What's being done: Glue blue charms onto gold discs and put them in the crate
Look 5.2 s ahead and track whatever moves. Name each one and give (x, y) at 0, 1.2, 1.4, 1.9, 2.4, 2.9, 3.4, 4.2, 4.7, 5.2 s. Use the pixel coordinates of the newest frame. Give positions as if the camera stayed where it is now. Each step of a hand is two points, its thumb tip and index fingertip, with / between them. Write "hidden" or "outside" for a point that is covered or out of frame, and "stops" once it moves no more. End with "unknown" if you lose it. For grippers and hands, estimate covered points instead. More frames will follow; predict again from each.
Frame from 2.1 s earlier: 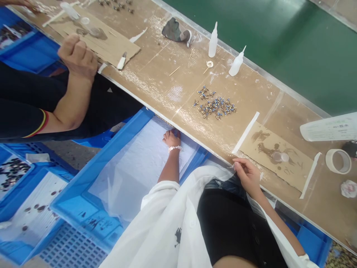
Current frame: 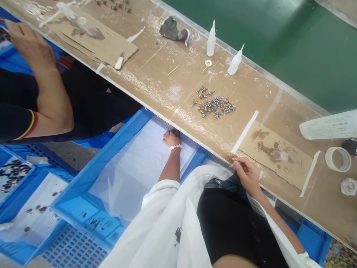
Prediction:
blue and gold charm: hidden hidden hidden hidden hidden hidden hidden (347, 230) (345, 230) (335, 226)
left hand: (178, 132)/(174, 132) (178, 131)/(174, 131) (177, 131)/(174, 131) (161, 134)/(163, 128) (224, 111)/(220, 113) (222, 119)/(220, 118) (257, 149)/(258, 148) (334, 227)/(341, 229) (343, 244)/(350, 223) (342, 238)/(342, 223)
right hand: (235, 163)/(232, 162) (235, 162)/(233, 162) (235, 162)/(232, 161) (235, 162)/(230, 163) (276, 188)/(266, 184) (290, 199)/(280, 195) (285, 193)/(276, 180) outside/(342, 225) outside/(331, 219) (346, 220)/(321, 218)

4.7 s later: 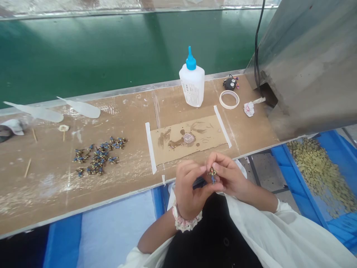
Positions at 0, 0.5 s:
left hand: (221, 185)/(207, 169) (225, 177)/(217, 166)
right hand: (214, 165)/(209, 172) (216, 162)/(217, 170)

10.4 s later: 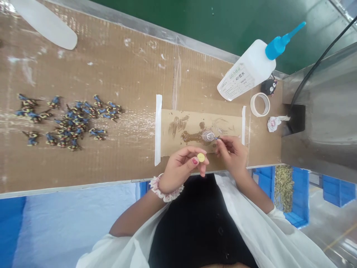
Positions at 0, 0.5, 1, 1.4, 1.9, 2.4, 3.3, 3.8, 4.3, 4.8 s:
blue and gold charm: (216, 138) (216, 138) (217, 137) (217, 137) hidden hidden (233, 151) (243, 169) (242, 175) (242, 177)
small gold disc: (201, 157) (201, 157) (201, 157) (202, 157) (205, 157) (203, 157) (210, 156) (228, 169) (231, 175) (232, 177)
left hand: (201, 160)/(205, 156) (200, 158)/(205, 156) (200, 158)/(205, 155) (200, 157)/(204, 155) (201, 166)/(211, 157) (198, 165)/(205, 153) (213, 158)/(211, 153) (230, 172)/(228, 167) (231, 177)/(232, 173) (232, 179)/(232, 173)
right hand: (219, 142)/(219, 142) (219, 141)/(219, 140) (219, 139)/(220, 139) (218, 138)/(220, 138) (197, 161)/(201, 143) (224, 147)/(225, 144) (236, 150)/(234, 147) (248, 170)/(249, 169) (245, 178)/(251, 175) (245, 179)/(251, 178)

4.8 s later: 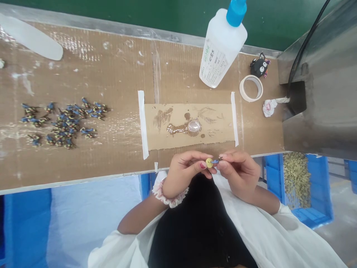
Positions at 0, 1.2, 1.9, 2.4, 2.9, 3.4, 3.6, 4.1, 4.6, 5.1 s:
blue and gold charm: (216, 161) (215, 165) (214, 175) (214, 175) (213, 177) (218, 182) (217, 182) (218, 173) (224, 162) (225, 166)
small gold disc: (209, 163) (212, 160) (214, 169) (214, 169) (214, 168) (215, 172) (214, 172) (219, 163) (219, 168) (221, 173)
left hand: (208, 165)/(211, 159) (212, 165)/(216, 159) (210, 172)/(217, 170) (210, 171)/(215, 169) (209, 172)/(215, 167) (210, 175)/(221, 173) (210, 176)/(221, 175) (215, 168)/(221, 162) (218, 168)/(219, 163) (217, 170)/(220, 173)
right hand: (222, 164)/(224, 160) (220, 170)/(213, 171) (211, 182)/(215, 196) (211, 184)/(212, 198) (217, 176)/(217, 169) (219, 178)/(223, 177) (217, 178)/(221, 176) (223, 181)/(216, 176) (228, 156)/(225, 159) (226, 158)/(228, 164)

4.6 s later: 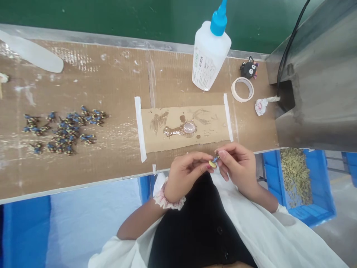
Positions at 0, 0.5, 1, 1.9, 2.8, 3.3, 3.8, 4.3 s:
blue and gold charm: (216, 159) (217, 162) (213, 163) (218, 167) (220, 173) (220, 172) (220, 173) (222, 168)
small gold disc: (213, 165) (214, 169) (212, 172) (216, 176) (218, 179) (219, 182) (219, 183) (221, 177)
left hand: (211, 165)/(212, 160) (211, 167)/(214, 169) (207, 169)/(209, 172) (211, 172)/(213, 178) (216, 180)/(227, 170) (216, 176)/(216, 185) (217, 178)/(215, 186) (217, 180)/(217, 182)
right hand: (219, 152)/(218, 156) (217, 155)/(220, 161) (212, 181)/(215, 171) (220, 169)/(218, 179) (225, 171)/(227, 186) (224, 172)/(225, 188) (224, 175)/(223, 187) (231, 190)/(226, 163)

